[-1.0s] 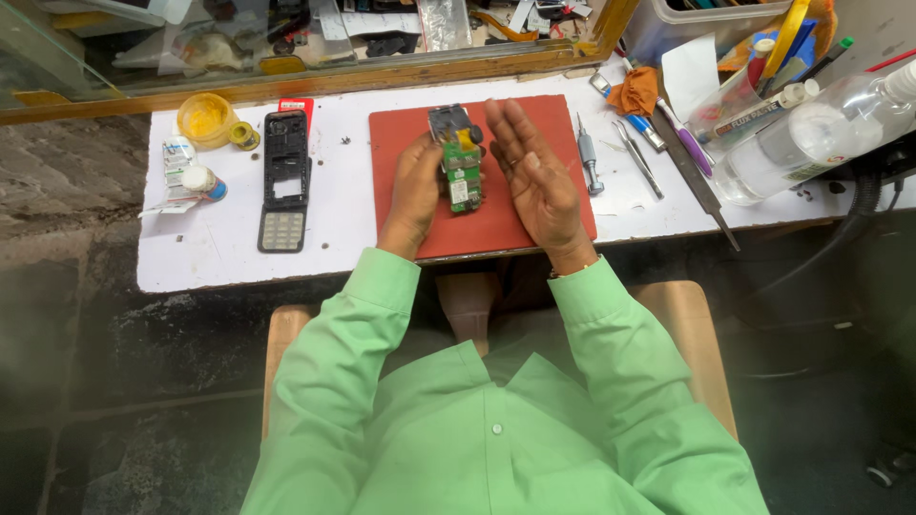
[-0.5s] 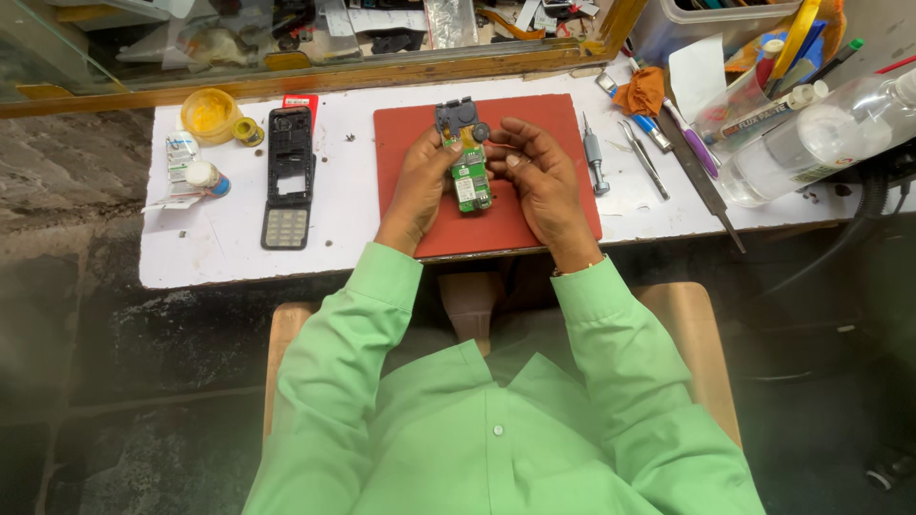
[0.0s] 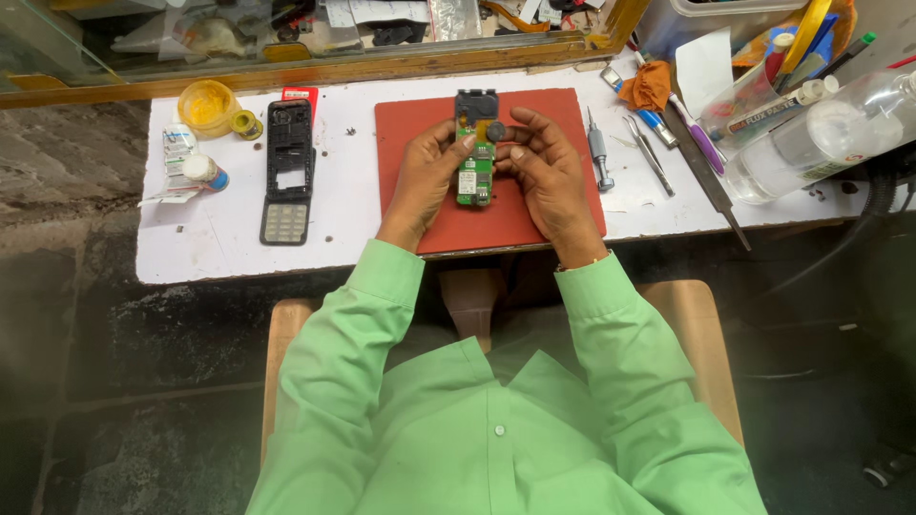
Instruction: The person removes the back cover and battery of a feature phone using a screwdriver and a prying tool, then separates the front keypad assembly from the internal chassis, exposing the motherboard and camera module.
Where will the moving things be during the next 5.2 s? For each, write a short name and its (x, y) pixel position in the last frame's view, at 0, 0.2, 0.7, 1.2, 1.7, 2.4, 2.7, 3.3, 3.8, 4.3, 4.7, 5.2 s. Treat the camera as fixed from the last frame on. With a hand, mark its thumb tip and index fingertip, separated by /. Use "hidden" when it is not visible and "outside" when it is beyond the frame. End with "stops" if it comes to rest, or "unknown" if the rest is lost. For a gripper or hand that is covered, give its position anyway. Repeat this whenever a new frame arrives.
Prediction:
green phone motherboard: (475, 149) (495, 166) (510, 143) (511, 143) (508, 143) (503, 173) (508, 187) stops
left hand: (483, 123)/(492, 111) (498, 144)/(507, 127) (426, 104)/(473, 115) (459, 112)/(475, 118) (464, 118)/(470, 124) (447, 146)/(449, 140) (455, 222)/(453, 185) (463, 228)/(458, 200) (458, 222)/(459, 201) (343, 151)/(320, 128) (261, 128)/(164, 27) (263, 113)/(176, 27)
right hand: (509, 139)/(508, 98) (518, 131)/(520, 95) (545, 144)/(552, 127) (533, 155)/(546, 122) (527, 153)/(526, 121) (525, 168)/(515, 147) (526, 182)/(517, 168) (598, 161)/(608, 132) (647, 167)/(630, 144) (668, 222)/(652, 199) (652, 240)/(641, 219) (649, 235)/(649, 228)

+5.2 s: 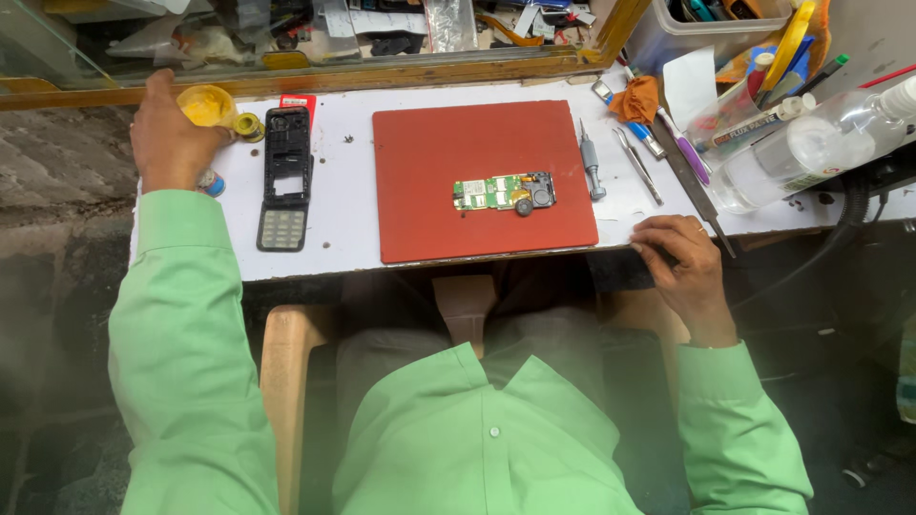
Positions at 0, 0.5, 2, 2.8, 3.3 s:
round yellow flux tub: (206, 110) (234, 122) (402, 218) (172, 118) (195, 120)
small thin metal blade: hidden (637, 230) (496, 233) (525, 226) (480, 226)
left hand: (257, 119)/(170, 33) (286, 135)/(200, 68) (420, 246)/(363, 187) (205, 119)/(132, 77) (237, 130)/(167, 92)
right hand: (637, 243)/(637, 236) (640, 239)/(644, 231) (512, 241)/(511, 226) (536, 237)/(535, 222) (495, 235)/(491, 223)

